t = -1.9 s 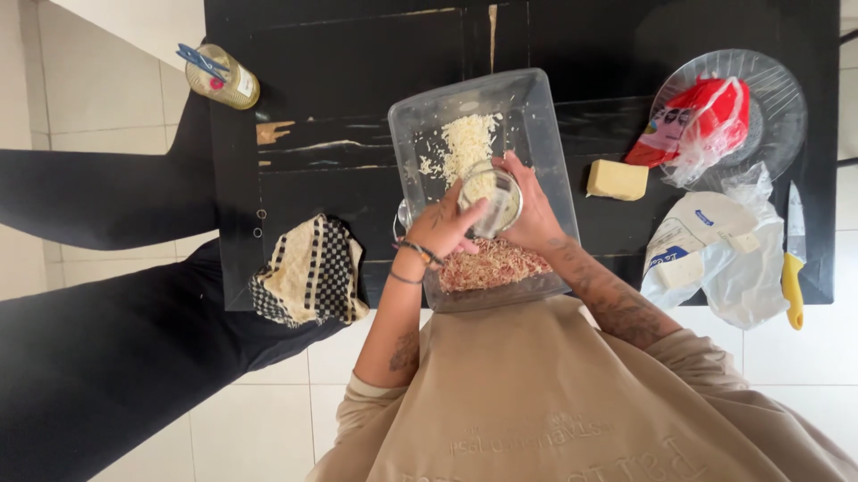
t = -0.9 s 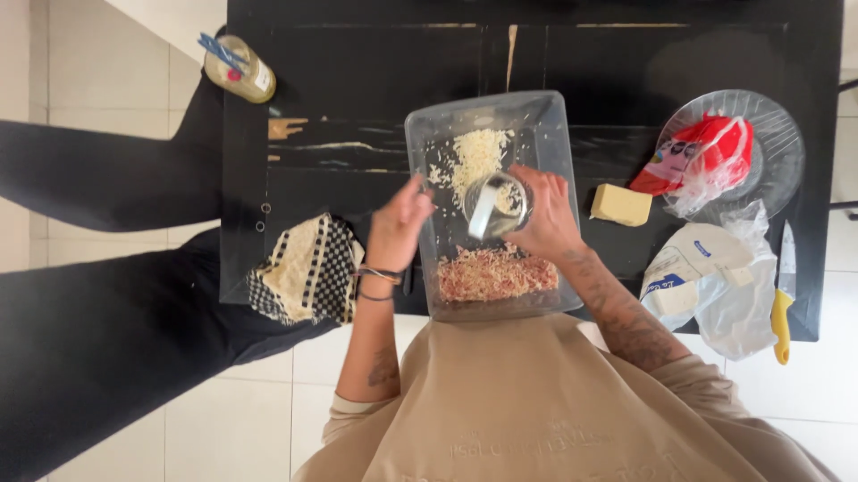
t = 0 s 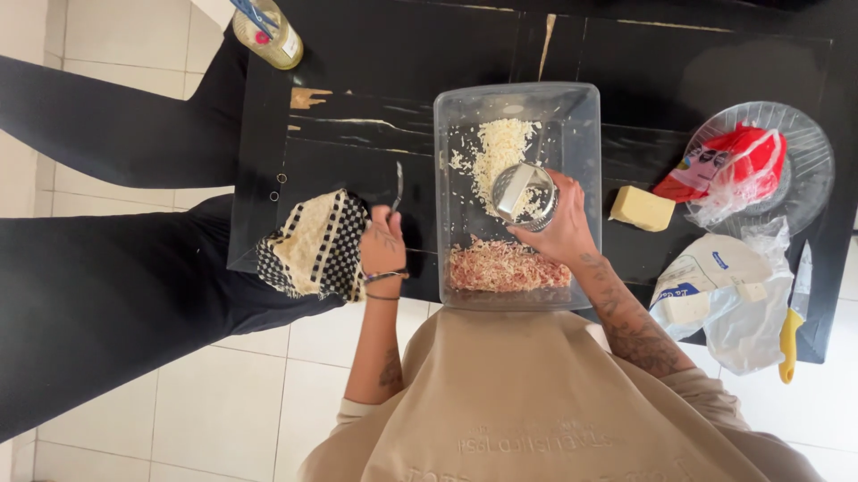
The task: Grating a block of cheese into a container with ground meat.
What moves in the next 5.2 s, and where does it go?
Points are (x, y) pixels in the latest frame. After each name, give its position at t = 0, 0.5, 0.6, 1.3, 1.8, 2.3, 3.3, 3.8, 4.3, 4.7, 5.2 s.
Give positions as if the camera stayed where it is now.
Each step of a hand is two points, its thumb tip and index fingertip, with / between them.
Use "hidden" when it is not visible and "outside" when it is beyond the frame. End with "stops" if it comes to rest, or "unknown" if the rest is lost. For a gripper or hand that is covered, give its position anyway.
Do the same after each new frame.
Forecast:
cylindrical metal grater: (523, 194) (505, 225) (502, 226) (515, 171) (526, 168) (490, 181) (472, 180) (474, 189) stops
metal spoon with black handle: (397, 197) (496, 171) (498, 173) (482, 146) (487, 145) (520, 216) (533, 181) (527, 182) (523, 182) (525, 185) (522, 191)
left hand: (398, 214)/(390, 211) (488, 214)/(489, 171) (495, 218)/(493, 170) (474, 178)/(473, 165) (478, 179)/(485, 180) (469, 168)/(464, 145) (447, 164)/(455, 143) (453, 162)/(458, 150) (449, 161)/(455, 151) (446, 164)/(450, 152) (448, 173)/(459, 151)
right hand: (514, 230)/(552, 170) (518, 243)/(529, 192) (517, 248)/(522, 195) (505, 234)/(505, 223) (477, 228)/(469, 225) (531, 232)/(526, 228) (569, 192)/(564, 184) (556, 190)/(550, 183) (550, 193)/(543, 186) (557, 202)/(553, 194) (560, 201)/(555, 194)

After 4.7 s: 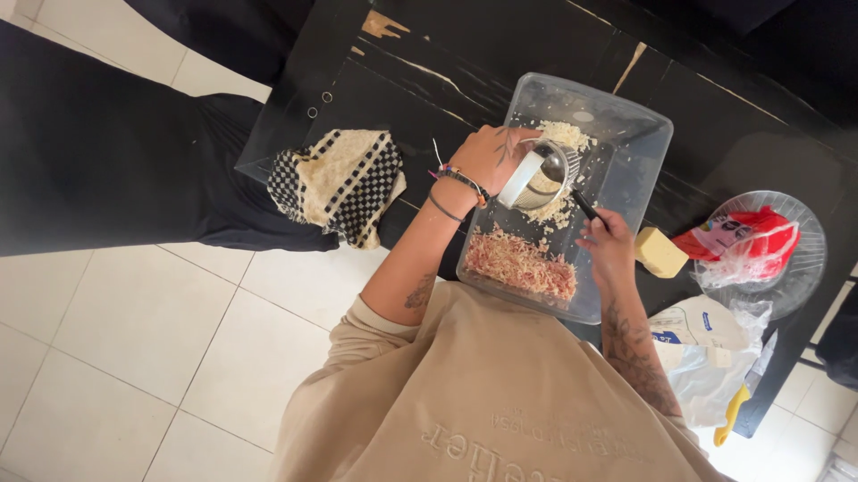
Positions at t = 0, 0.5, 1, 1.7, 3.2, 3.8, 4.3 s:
cylindrical metal grater: (539, 175) (541, 179) (529, 153) (526, 132) (516, 129) (509, 141) (546, 133)
metal spoon with black handle: (574, 193) (568, 198) (590, 196) (538, 230) (594, 179) (576, 247) (576, 246)
left hand: (529, 142)/(534, 132) (525, 152)/(546, 134) (485, 127)/(515, 117) (486, 146)/(491, 126) (486, 155)/(483, 131) (475, 167)/(480, 149) (509, 162)/(508, 127)
right hand: (595, 219)/(592, 210) (597, 219)/(593, 212) (632, 223)/(622, 219) (559, 269)/(543, 235) (601, 221)/(605, 190) (576, 285)/(588, 259) (579, 274)/(590, 270)

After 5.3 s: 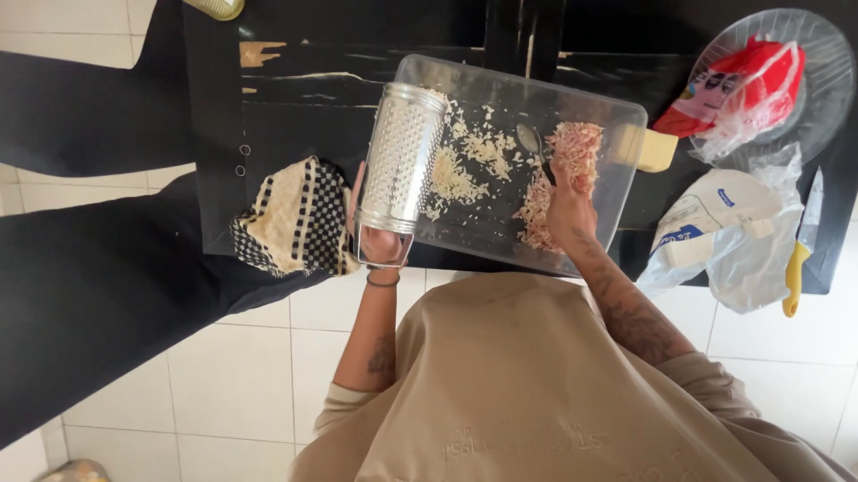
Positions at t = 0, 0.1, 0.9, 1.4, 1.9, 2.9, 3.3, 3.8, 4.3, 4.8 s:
cylindrical metal grater: (401, 161) (386, 147) (379, 153) (373, 160) (372, 170) (372, 166) (378, 172) stops
metal spoon with black handle: (539, 157) (525, 164) (489, 152) (451, 200) (473, 131) (481, 187) (437, 188) (469, 192) (467, 175) (439, 151)
left hand: (401, 195)/(370, 169) (373, 199)/(368, 178) (402, 204)/(364, 184) (399, 209)/(356, 189) (399, 212)/(343, 184) (372, 207)/(344, 179) (399, 211)/(347, 183) stops
right hand: (554, 191)/(556, 163) (542, 195)/(538, 171) (508, 191)/(491, 161) (490, 217)/(464, 196) (501, 161)/(487, 131) (510, 191)/(491, 180) (460, 181)/(439, 182) (505, 167)/(480, 173) (489, 146)/(475, 151) (469, 135)/(450, 133)

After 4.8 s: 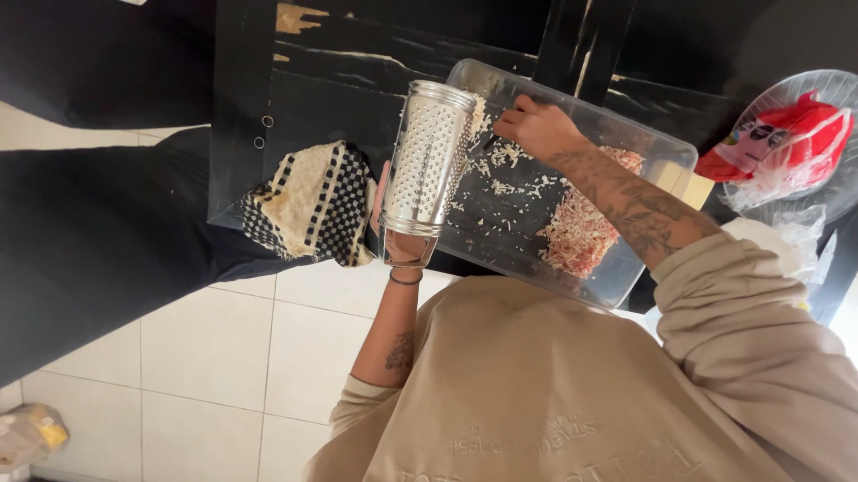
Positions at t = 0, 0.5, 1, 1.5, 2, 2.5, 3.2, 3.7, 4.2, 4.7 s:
cylindrical metal grater: (428, 161) (432, 163) (436, 161) (434, 155) (432, 164) (435, 165) stops
metal spoon with black handle: (485, 145) (501, 152) (530, 172) (557, 190) (548, 174) (501, 178) (480, 187) (492, 167) (492, 176) (484, 189)
left hand: (439, 197)/(391, 165) (433, 192)/(397, 161) (441, 192)/(401, 160) (445, 190)/(421, 169) (421, 203)/(405, 172) (454, 201)/(419, 177) stops
right hand: (520, 134)/(501, 128) (531, 146)/(513, 142) (572, 145)/(561, 134) (575, 225)/(581, 210) (560, 212)/(566, 180) (513, 206)/(518, 182) (494, 210)/(494, 198) (506, 192)/(504, 177) (500, 212)/(508, 188) (494, 218)/(497, 208)

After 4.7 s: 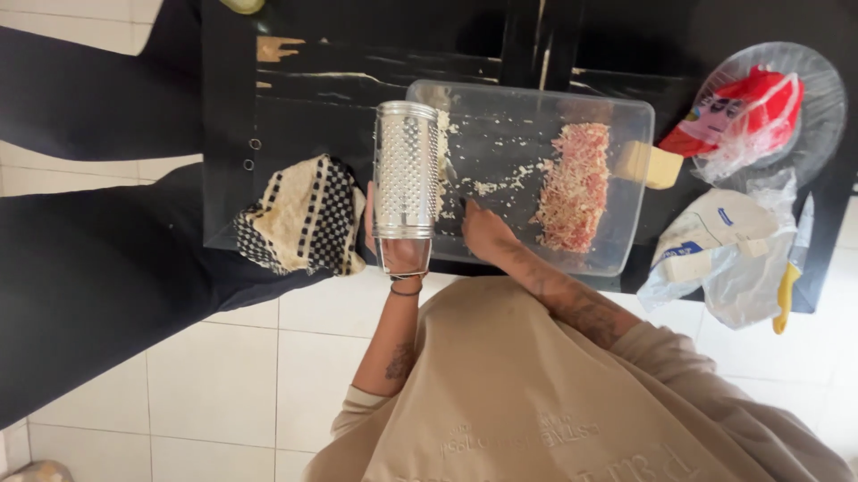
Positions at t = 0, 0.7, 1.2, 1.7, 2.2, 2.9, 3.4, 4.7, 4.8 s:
cylindrical metal grater: (406, 173) (402, 177) (397, 177) (387, 172) (389, 175) (330, 151) (325, 138) (306, 143) (306, 143)
metal spoon with black handle: (457, 193) (505, 194) (502, 196) (450, 212) (464, 203) (471, 180) (456, 155) (443, 239) (448, 232)
left hand: (428, 205)/(392, 187) (396, 215)/(376, 186) (419, 210)/(381, 193) (369, 226)/(380, 201) (364, 233)/(380, 202) (314, 168)/(302, 152) (308, 141)/(309, 147) (302, 219)/(282, 214) (315, 224)/(296, 212)
right hand: (471, 220)/(473, 210) (515, 222)/(521, 213) (512, 222)/(516, 209) (469, 230)/(473, 229) (479, 227)/(480, 219) (492, 207)/(486, 182) (478, 181)/(467, 163) (470, 245)/(456, 235) (474, 244)/(461, 231)

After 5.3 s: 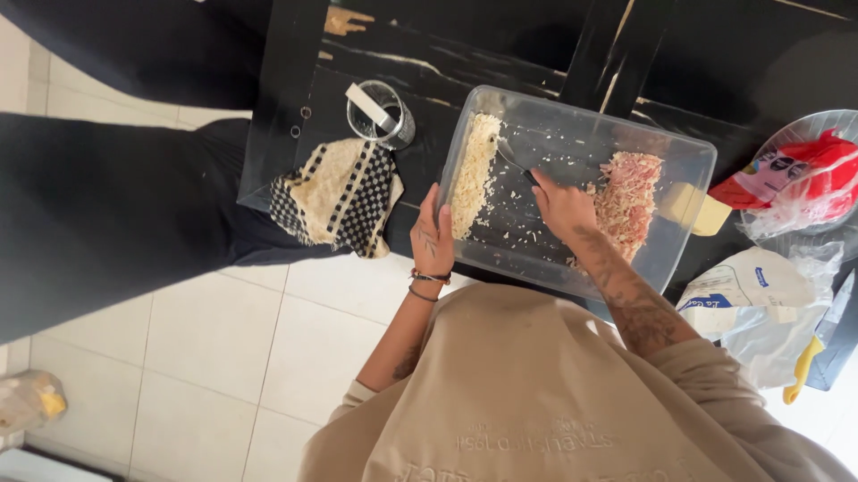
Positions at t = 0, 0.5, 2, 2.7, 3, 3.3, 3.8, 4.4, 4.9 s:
metal spoon with black handle: (520, 166) (515, 217) (527, 141) (532, 161) (515, 161) (501, 170) (520, 188) (501, 206) (509, 217)
right hand: (536, 189)/(534, 170) (531, 236)/(522, 219) (555, 154)/(548, 135) (544, 185)/(546, 179) (520, 184)/(525, 178) (511, 197)/(515, 191) (528, 205)/(535, 202) (509, 225)/(519, 228) (523, 227)/(531, 236)

